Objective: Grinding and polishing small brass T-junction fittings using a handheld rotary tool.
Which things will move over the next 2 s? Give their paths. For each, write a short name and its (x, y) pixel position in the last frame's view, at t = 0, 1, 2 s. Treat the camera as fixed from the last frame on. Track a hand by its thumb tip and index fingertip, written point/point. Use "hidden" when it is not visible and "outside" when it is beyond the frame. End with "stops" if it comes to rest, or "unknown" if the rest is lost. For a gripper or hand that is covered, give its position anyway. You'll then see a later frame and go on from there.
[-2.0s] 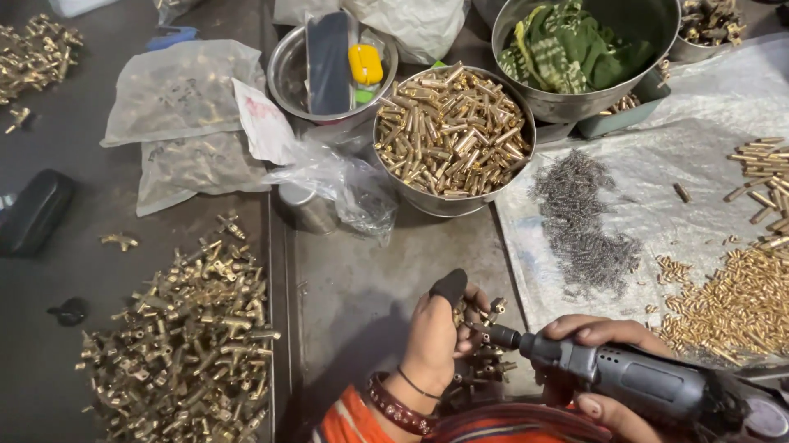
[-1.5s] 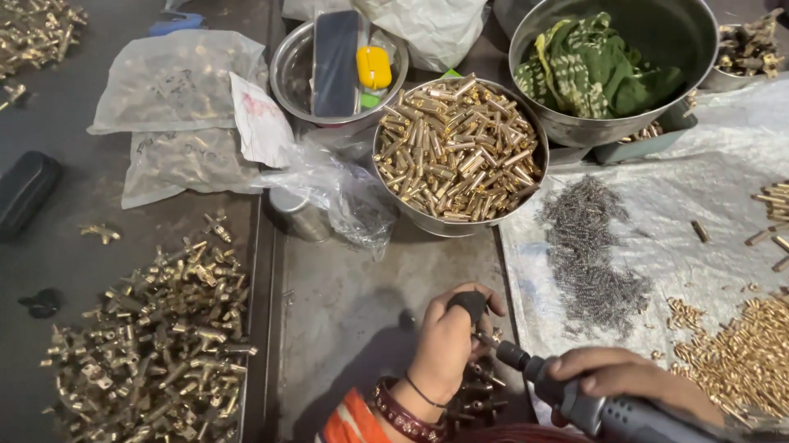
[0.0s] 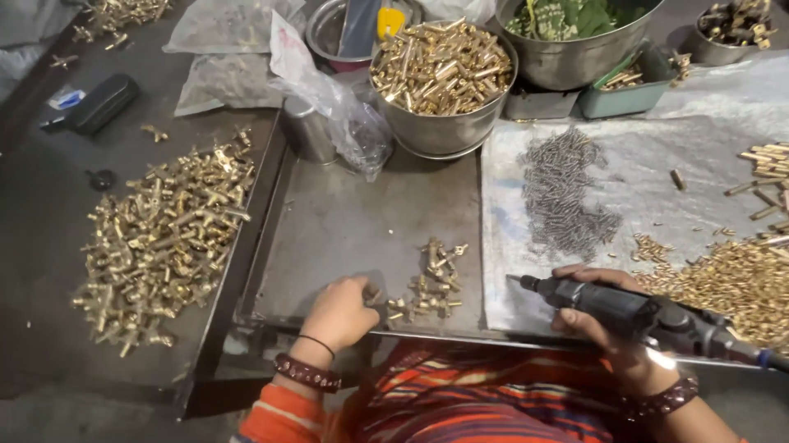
gray handheld rotary tool: (623, 310) (561, 312) (570, 328)
small brass T-fitting: (374, 297) (418, 280) (441, 286)
left hand: (369, 310)/(368, 292) (409, 243)/(435, 271) (430, 262)/(449, 275)
right hand: (566, 315)/(574, 282) (516, 334)/(518, 284) (518, 349)/(513, 301)

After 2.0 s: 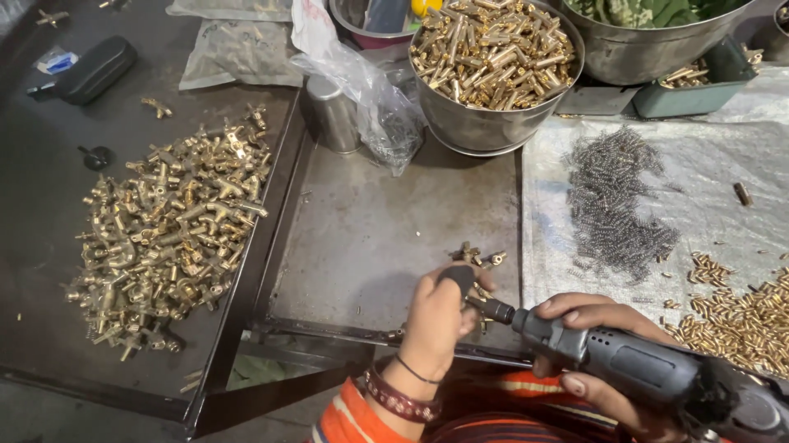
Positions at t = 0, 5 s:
gray handheld rotary tool: (635, 363) (642, 288)
left hand: (463, 268)/(484, 284) (594, 302)/(595, 270)
right hand: (568, 378)/(567, 325) (768, 364)/(759, 336)

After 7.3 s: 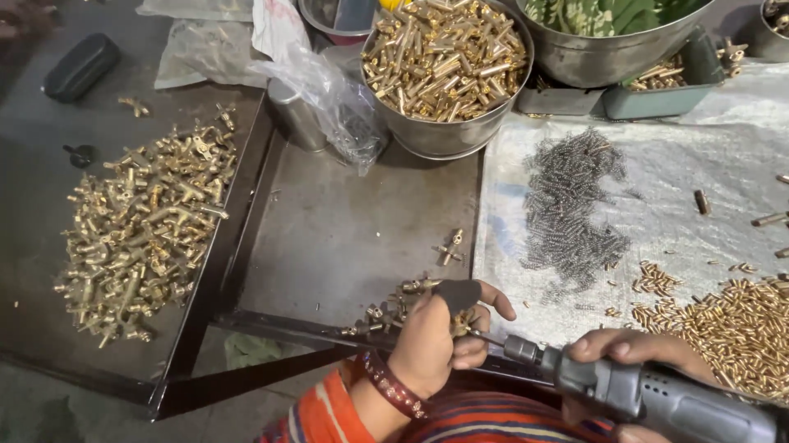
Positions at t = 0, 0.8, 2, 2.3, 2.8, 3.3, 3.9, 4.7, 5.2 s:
gray handheld rotary tool: (647, 396) (588, 354) (599, 354) (586, 361) (621, 357) (626, 372) (617, 330) stops
small brass T-fitting: (460, 324) (368, 293) (106, 122) stops
small brass T-fitting: (451, 249) (451, 249) (451, 249) (449, 268) (445, 303) (441, 308) (451, 317) stops
left hand: (466, 285)/(499, 309) (360, 272)/(379, 255) (432, 241)/(429, 227) (438, 264)/(454, 247) (449, 269)/(463, 291) (435, 262)/(466, 292) (440, 285)/(464, 283) stops
right hand: (620, 417)/(616, 349) (550, 381)/(547, 322) (537, 363)/(541, 321) (529, 370)/(531, 331) (566, 375)/(572, 315) (574, 388)/(574, 327) (597, 316)/(565, 298) stops

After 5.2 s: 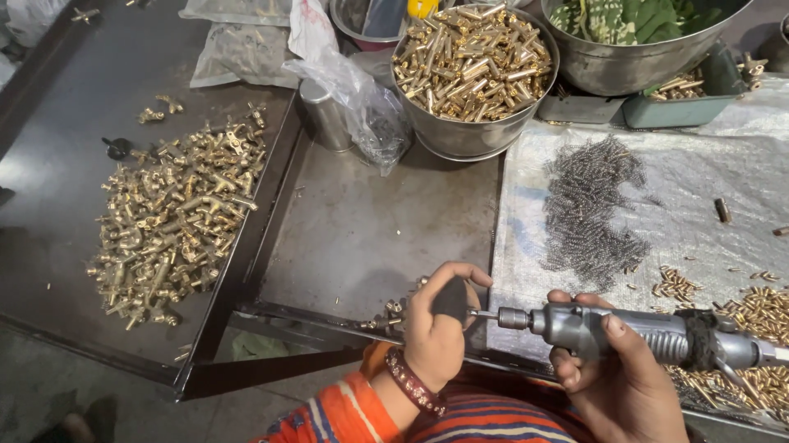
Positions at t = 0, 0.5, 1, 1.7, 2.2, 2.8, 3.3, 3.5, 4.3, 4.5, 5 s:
gray handheld rotary tool: (635, 336) (637, 340) (645, 352) (641, 358) (630, 381) (621, 414) (601, 415) (597, 412) (605, 401) (620, 400) (626, 408)
small brass T-fitting: (469, 315) (471, 317) (314, 203) hidden hidden hidden hidden hidden hidden hidden hidden
small brass T-fitting: hidden hidden (433, 284) (446, 282) (464, 314) (474, 322) (475, 327) (472, 329) hidden hidden hidden
small brass T-fitting: hidden hidden hidden hidden hidden hidden hidden hidden (395, 275) (445, 288) (459, 320)
left hand: (458, 281)/(485, 285) (460, 287)/(485, 287) (327, 212)/(344, 198) (444, 249)/(456, 259) (469, 281)/(483, 305) (474, 290)/(495, 308) (475, 294)/(498, 307) (472, 291)/(493, 307) (399, 296)/(410, 274) (438, 282)/(453, 271) (463, 290)/(477, 316)
right hand: (613, 323)/(581, 302) (611, 332)/(581, 304) (608, 349)/(592, 311) (602, 372)/(601, 322) (572, 399)/(582, 339) (557, 423)/(570, 370) (559, 425)/(558, 386) (545, 422)/(556, 376) (544, 411)/(556, 359) (561, 408)/(573, 357) (564, 419)/(579, 363)

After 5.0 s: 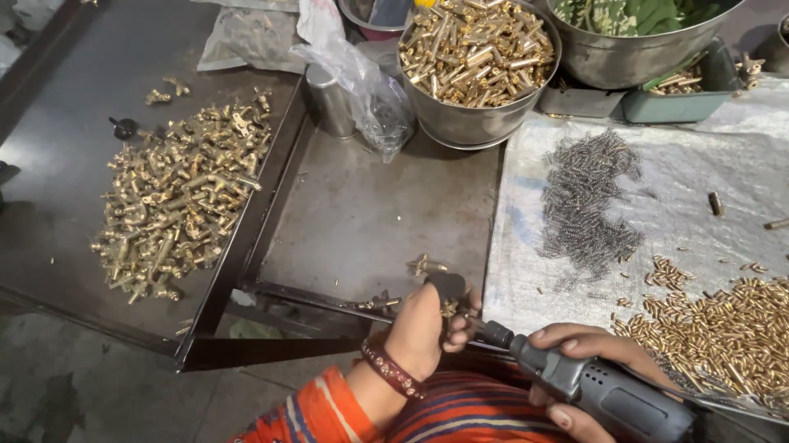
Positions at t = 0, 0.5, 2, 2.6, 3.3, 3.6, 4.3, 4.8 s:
gray handheld rotary tool: (610, 394) (605, 391) (517, 401) (582, 406) (576, 409) (591, 398) (633, 383) (643, 381)
small brass T-fitting: (451, 309) (455, 313) (459, 339) (211, 130) (193, 85) stops
small brass T-fitting: (427, 265) (427, 265) (427, 265) (427, 265) (422, 254) (429, 287) (453, 310) (452, 322)
left hand: (456, 280)/(470, 306) (457, 282)/(476, 312) (469, 312)/(483, 335) (283, 216)/(302, 182) (414, 263)/(423, 249) (432, 257)/(440, 258) (462, 279)/(477, 302) (465, 289)/(492, 311)
right hand: (550, 405)/(567, 350) (550, 410)/(560, 355) outside (530, 424)/(540, 379) (527, 425)/(531, 379) (533, 409)/(546, 362) (578, 398)/(592, 334) (597, 405)/(598, 332)

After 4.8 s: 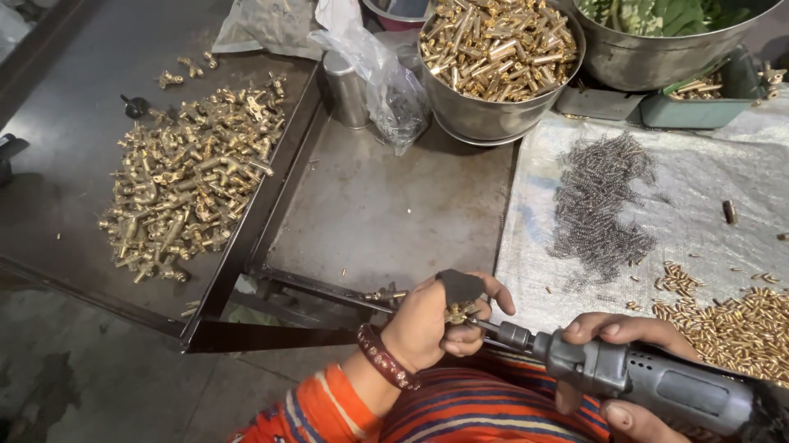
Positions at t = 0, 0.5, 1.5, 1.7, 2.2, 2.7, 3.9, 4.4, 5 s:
gray handheld rotary tool: (653, 381) (660, 363) (650, 357) (645, 360) (638, 357) (631, 359) (624, 363) (623, 363) (617, 363)
small brass T-fitting: (460, 314) (457, 318) (222, 125) hidden hidden hidden hidden hidden hidden
small brass T-fitting: (386, 295) (386, 295) (386, 295) (397, 298) (421, 305) (441, 310) (443, 318) (447, 321) (451, 326)
left hand: (474, 281)/(500, 305) (473, 282)/(503, 313) (264, 193)/(289, 161) (392, 286)/(394, 262) (410, 305)/(419, 294) (452, 277)/(460, 280) (460, 284)/(463, 306) (466, 288)/(469, 311) (469, 290)/(472, 310)
right hand: (604, 403)/(609, 330) (621, 390)/(605, 319) (614, 380)/(600, 318) (606, 379)/(593, 320) (593, 380)/(582, 324) (583, 381)/(576, 323) (574, 389)/(567, 333) (572, 391)/(565, 333) (568, 390)/(560, 332)

